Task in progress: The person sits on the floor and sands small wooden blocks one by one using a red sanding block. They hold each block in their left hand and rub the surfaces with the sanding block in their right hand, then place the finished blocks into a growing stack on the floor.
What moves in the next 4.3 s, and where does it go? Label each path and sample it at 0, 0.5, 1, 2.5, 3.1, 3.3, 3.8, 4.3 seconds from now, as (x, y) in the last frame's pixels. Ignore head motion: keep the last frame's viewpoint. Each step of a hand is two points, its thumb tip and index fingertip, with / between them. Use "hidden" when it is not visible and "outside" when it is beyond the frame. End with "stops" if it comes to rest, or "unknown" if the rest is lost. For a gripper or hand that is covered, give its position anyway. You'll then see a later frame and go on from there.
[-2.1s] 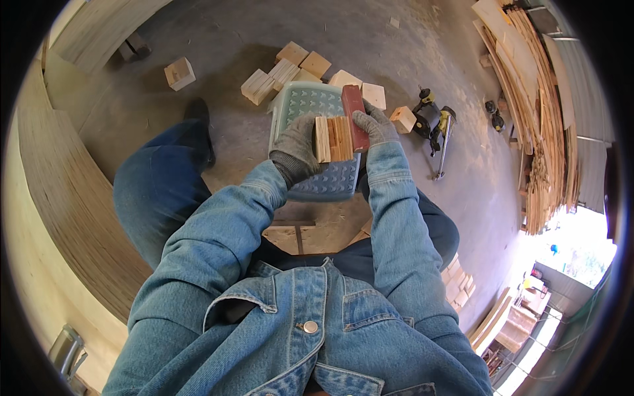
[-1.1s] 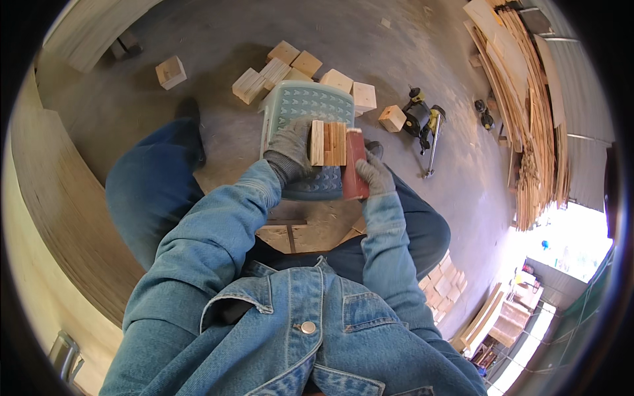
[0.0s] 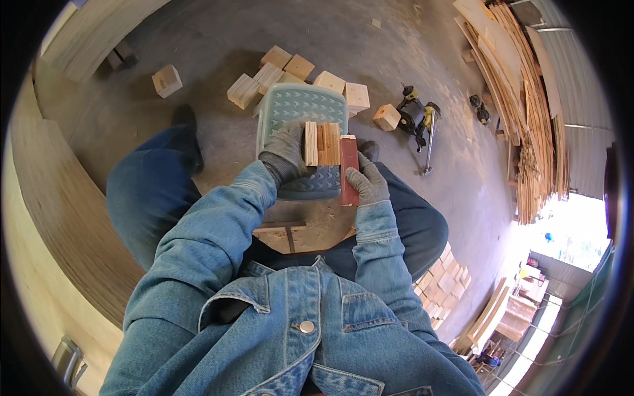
red sanding block: (349, 170) (347, 140) (348, 164) (348, 135) (345, 126) (345, 125) (344, 159) (341, 124)
right hand: (347, 170)/(353, 153) (338, 148)/(357, 127) (338, 172)/(358, 148) (338, 149)/(356, 122) (335, 140)/(351, 115) (334, 140)/(352, 115) (333, 177)/(349, 149) (329, 140)/(347, 114)

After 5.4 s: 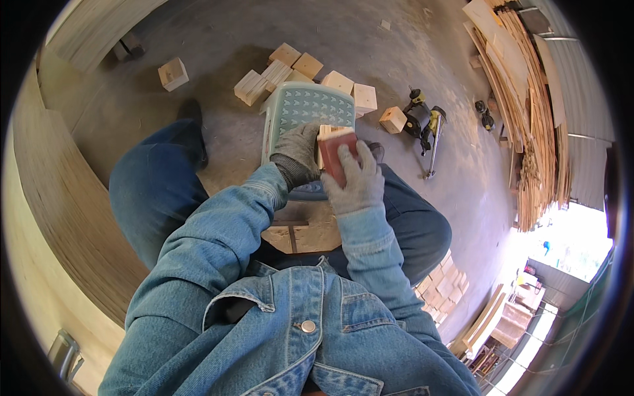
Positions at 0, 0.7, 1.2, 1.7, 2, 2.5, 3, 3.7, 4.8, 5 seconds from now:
notched layered wooden block: (328, 138) (326, 150) (335, 147) (333, 147) (330, 145) (329, 146) (327, 143) (324, 143) (331, 145) (330, 144)
red sanding block: (339, 156) (337, 110) (360, 167) (356, 170) (354, 166) (356, 165) (347, 168) (347, 157) (362, 166) (359, 165)
left hand: (330, 165)/(322, 127) (328, 164)/(322, 126) (326, 167)/(324, 126) (322, 171)/(321, 125) (319, 172)/(314, 123) (319, 173)/(312, 125) (323, 172)/(315, 126) (326, 172)/(317, 128) (330, 171)/(315, 127) (328, 163)/(311, 127)
right hand: (329, 180)/(344, 147) (329, 132)/(343, 103) (348, 177)/(370, 153) (346, 177)/(367, 154) (344, 174)/(365, 152) (344, 175)/(366, 151) (329, 189)/(353, 160) (331, 175)/(351, 148) (350, 174)/(373, 155) (347, 175)/(368, 155)

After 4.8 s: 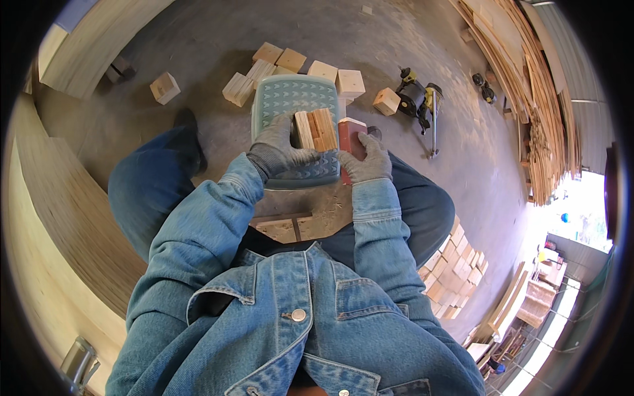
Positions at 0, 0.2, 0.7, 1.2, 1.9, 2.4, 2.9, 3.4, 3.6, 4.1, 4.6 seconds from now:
notched layered wooden block: (315, 131) (314, 131) (307, 120) (311, 135) (316, 137) (308, 139) (310, 136) (314, 136) (313, 135) (313, 135) (319, 135)
red sanding block: (351, 148) (347, 148) (338, 142) (345, 146) (358, 138) (324, 145) (332, 132) (329, 98) (332, 98) (334, 137) (344, 135)
left hand: (316, 156)/(298, 116) (313, 149)/(294, 116) (300, 136)/(289, 103) (308, 162)/(291, 112) (311, 160)/(302, 121) stops
right hand: (339, 157)/(361, 136) (336, 158)/(356, 136) (327, 154)/(346, 130) (333, 156)/(354, 135) (343, 159)/(362, 131) (316, 169)/(328, 136) (322, 153)/(336, 123) (319, 119)/(334, 92) (319, 115)/(338, 90) (325, 159)/(339, 127) (332, 156)/(348, 123)

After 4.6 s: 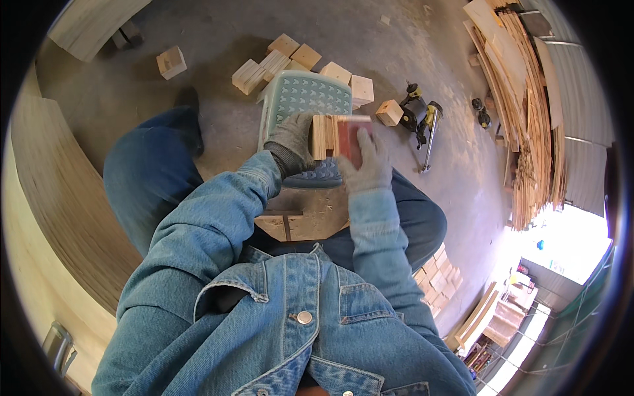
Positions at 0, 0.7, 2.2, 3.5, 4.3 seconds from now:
red sanding block: (355, 142) (343, 128) (333, 100) (330, 170) (334, 176)
right hand: (340, 160)/(361, 131) (331, 145)/(349, 114) (322, 121)/(336, 94) (323, 193)/(333, 160) (324, 200)/(336, 167)

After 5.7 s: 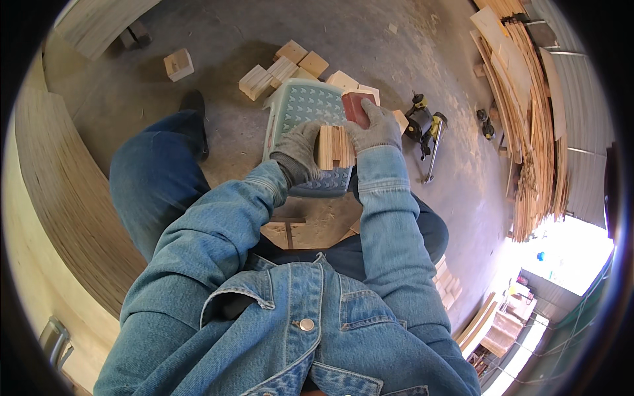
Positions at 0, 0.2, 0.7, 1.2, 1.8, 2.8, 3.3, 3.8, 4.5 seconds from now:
notched layered wooden block: (337, 147) (335, 146) (335, 147) (336, 145) (336, 146) (338, 148) (331, 143) (329, 145) (321, 129)
red sanding block: (359, 112) (361, 146) (359, 129) (356, 171) (361, 122) (372, 138) (361, 153) (355, 140) (352, 143)
left hand: (327, 165)/(323, 127) (327, 164)/(323, 127) (327, 165)/(323, 126) (329, 165)/(324, 127) (327, 163)/(323, 125) (327, 167)/(323, 127) (318, 162)/(304, 117) (320, 156)/(313, 138) (308, 159)/(300, 122)
right hand: (349, 128)/(365, 104) (348, 164)/(369, 137) (349, 147)/(366, 120) (342, 189)/(361, 161) (347, 139)/(365, 113) (359, 144)/(380, 122) (352, 164)/(368, 143) (347, 159)/(359, 136) (343, 163)/(358, 138)

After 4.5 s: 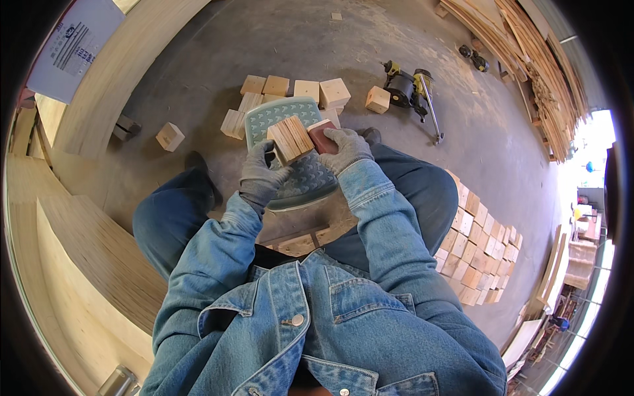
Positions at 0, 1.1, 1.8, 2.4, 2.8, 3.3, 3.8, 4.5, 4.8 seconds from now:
notched layered wooden block: (291, 140) (294, 141) (229, 114) (155, 101) (151, 107) (160, 106) (172, 106) (185, 100) (186, 102)
red sanding block: (324, 139) (344, 121) (322, 136) (276, 187) (288, 158) (306, 140) (340, 125) (308, 128) (315, 137)
left hand: (291, 170)/(272, 142) (299, 161)/(279, 132) (236, 124)/(220, 112) (146, 110)/(149, 96) (141, 119)/(142, 105) (148, 121)/(153, 105) (164, 119)/(159, 105) (184, 114)/(174, 101) (189, 116)/(177, 101)
right hand: (323, 160)/(329, 131) (330, 139)/(344, 112) (316, 156)/(328, 129) (291, 200)/(278, 176) (300, 179)/(293, 147) (310, 160)/(310, 130) (329, 138)/(340, 116) (307, 146)/(314, 123) (309, 153)/(320, 133)

